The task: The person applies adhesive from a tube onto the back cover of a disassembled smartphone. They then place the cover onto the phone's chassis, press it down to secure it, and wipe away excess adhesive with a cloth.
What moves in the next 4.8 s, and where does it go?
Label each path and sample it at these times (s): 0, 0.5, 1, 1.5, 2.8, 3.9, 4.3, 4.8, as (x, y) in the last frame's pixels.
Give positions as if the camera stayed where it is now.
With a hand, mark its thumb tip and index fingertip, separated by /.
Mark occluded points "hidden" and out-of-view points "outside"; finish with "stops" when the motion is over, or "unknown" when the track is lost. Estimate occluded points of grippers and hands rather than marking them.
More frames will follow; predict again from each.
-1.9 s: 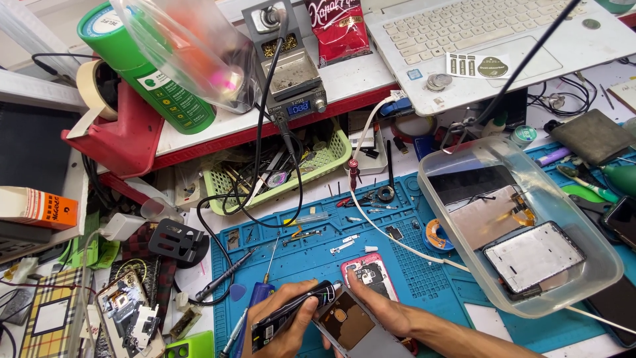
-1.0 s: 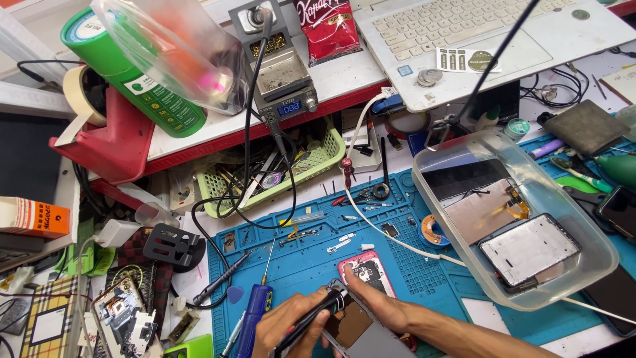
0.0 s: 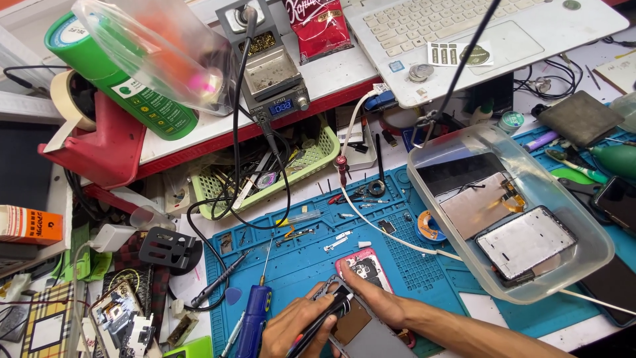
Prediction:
black adhesive tube: (318, 323) (325, 329) (338, 332) (343, 335) (357, 341) outside outside outside
grey phone back cover: (364, 331) (365, 329) (361, 328) (362, 328) (360, 318) stops
left hand: (334, 317)/(336, 298) (338, 321)/(343, 304) (349, 327)/(351, 310) (354, 328)/(355, 312) (371, 341)/(372, 322) outside/(393, 342) (396, 357)/(395, 344) (322, 342)/outside
right hand: (341, 260)/(311, 307) (338, 259)/(327, 306) (336, 259)/(302, 304) (336, 257)/(304, 298) (338, 254)/(306, 291) stops

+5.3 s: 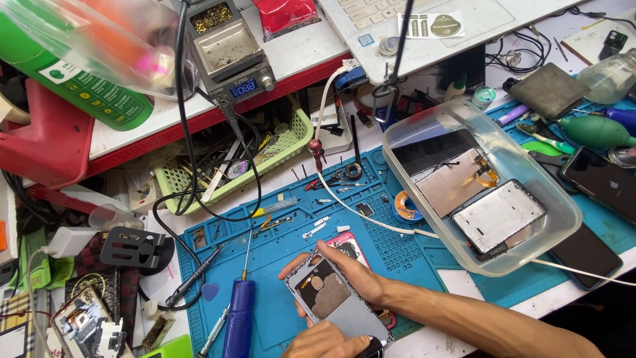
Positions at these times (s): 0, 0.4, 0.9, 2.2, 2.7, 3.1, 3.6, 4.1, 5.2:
black adhesive tube: (371, 350) (369, 352) (364, 353) (349, 349) (344, 346) (339, 344) (337, 344) (332, 344) (324, 341)
grey phone back cover: (337, 303) (337, 303) (337, 302) (339, 293) (339, 288) (341, 285) (343, 280) (346, 279) (349, 274)
left hand: (301, 335)/outside (298, 338)/outside (297, 335)/(286, 356) (312, 347)/(299, 347) (350, 347)/(350, 335) (347, 345)/(346, 329) (345, 346)/(342, 328) (337, 341)/(336, 328) (331, 336)/(334, 331)
right hand: (316, 239)/(280, 279) (315, 238)/(279, 280) (317, 238)/(281, 279) (323, 223)/(285, 261) (325, 217)/(285, 253) (327, 213)/(286, 248) (332, 209)/(289, 242) (336, 203)/(293, 234) (342, 197)/(296, 226)

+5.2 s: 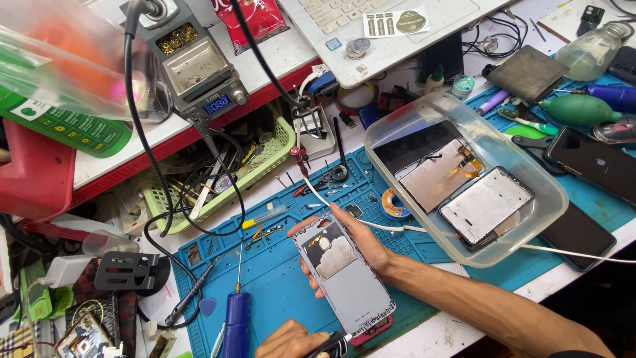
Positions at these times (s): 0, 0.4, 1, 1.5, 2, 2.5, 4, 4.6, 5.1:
black adhesive tube: (325, 348) (323, 347) (316, 346) (318, 346) (321, 346) (309, 342) (301, 336) (305, 341) (294, 336)
left hand: (331, 343)/(334, 336) (328, 341)/(330, 335) (323, 338)/(322, 328) (326, 338)/(326, 328) (327, 336)/(330, 328) (316, 326)/(319, 322) (312, 324)/(315, 319) (315, 328)/(318, 320) (304, 318)/(305, 311)
right hand: (331, 202)/(288, 235) (332, 201)/(288, 235) (329, 205)/(289, 241) (326, 207)/(287, 245) (324, 209)/(286, 247) (321, 212)/(286, 249) (316, 220)/(286, 275) stops

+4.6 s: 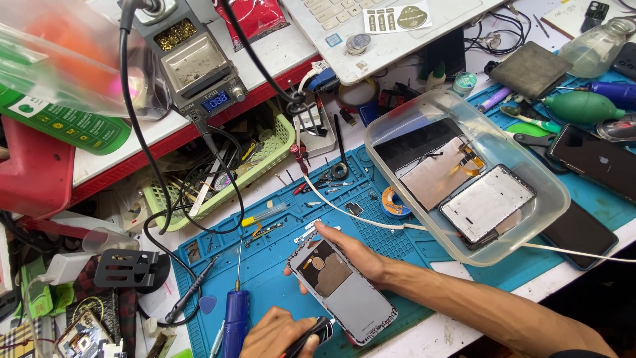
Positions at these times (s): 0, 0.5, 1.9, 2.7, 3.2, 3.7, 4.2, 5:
black adhesive tube: (304, 340) (293, 335) (277, 328) (270, 327) (258, 322) (254, 323) (247, 322) (182, 313)
left hand: (315, 327)/(317, 319) (303, 317)/(304, 310) (293, 311)/(295, 301) (286, 308)/(287, 298) (278, 303)/(277, 292) (277, 303)/(277, 294) (265, 297)/(265, 288) (193, 293)/(208, 278)
right hand: (315, 220)/(286, 274) (314, 222)/(288, 274) (312, 228)/(291, 275) (311, 231)/(291, 277) (312, 231)/(289, 279) (313, 232)/(292, 274) (310, 232)/(296, 281) (314, 237)/(295, 255)

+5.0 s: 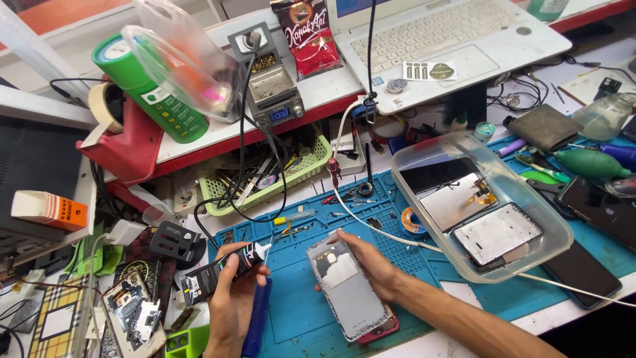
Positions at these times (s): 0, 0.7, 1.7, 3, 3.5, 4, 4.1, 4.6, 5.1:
black adhesive tube: (225, 271) (240, 292) (331, 289) (384, 226) (370, 234) (362, 250) (357, 258) (354, 266) (354, 268)
grey phone back cover: (348, 285) (315, 280) stops
small white tube cap: (354, 239) (354, 239) (354, 239) (354, 239) (346, 235) (335, 230) (329, 244) (330, 256) (333, 258)
left hand: (237, 257)/(249, 250) (257, 276)/(268, 268) (299, 310)/(329, 300) (282, 276)/(271, 255) (348, 238)/(361, 226) (338, 232)/(338, 227) (332, 239)/(330, 236) (330, 252)/(328, 246) (333, 253)/(329, 247)
right hand: (339, 232)/(319, 249) (320, 292)/(318, 236) (343, 269)/(323, 263) (383, 235)/(373, 217) (374, 236)/(354, 234) (368, 247)/(346, 254) (362, 250)/(343, 265) (356, 255)/(339, 276) (357, 257)/(343, 278)

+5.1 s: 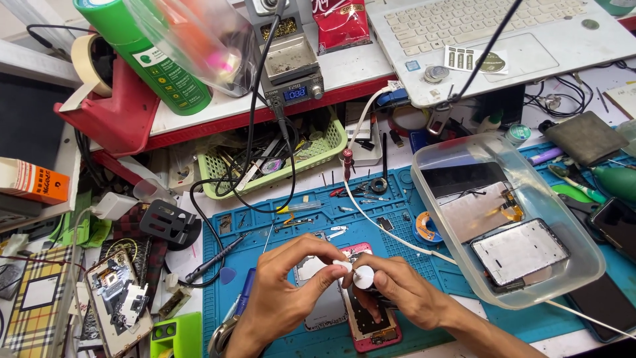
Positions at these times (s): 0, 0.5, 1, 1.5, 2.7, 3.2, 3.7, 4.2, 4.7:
black adhesive tube: (367, 282) (366, 282) (365, 283) (360, 283) (360, 291) (362, 291) stops
left hand: (348, 269)/(343, 261) (346, 267)/(342, 260) (345, 268)/(341, 261) (339, 270)/(337, 261) stops
right hand: (373, 273)/(351, 290) (372, 273)/(350, 290) (372, 274)/(347, 288) (360, 270)/(342, 287) (355, 278)/(339, 297) (357, 275)/(340, 297) (365, 281)/(341, 307) stops

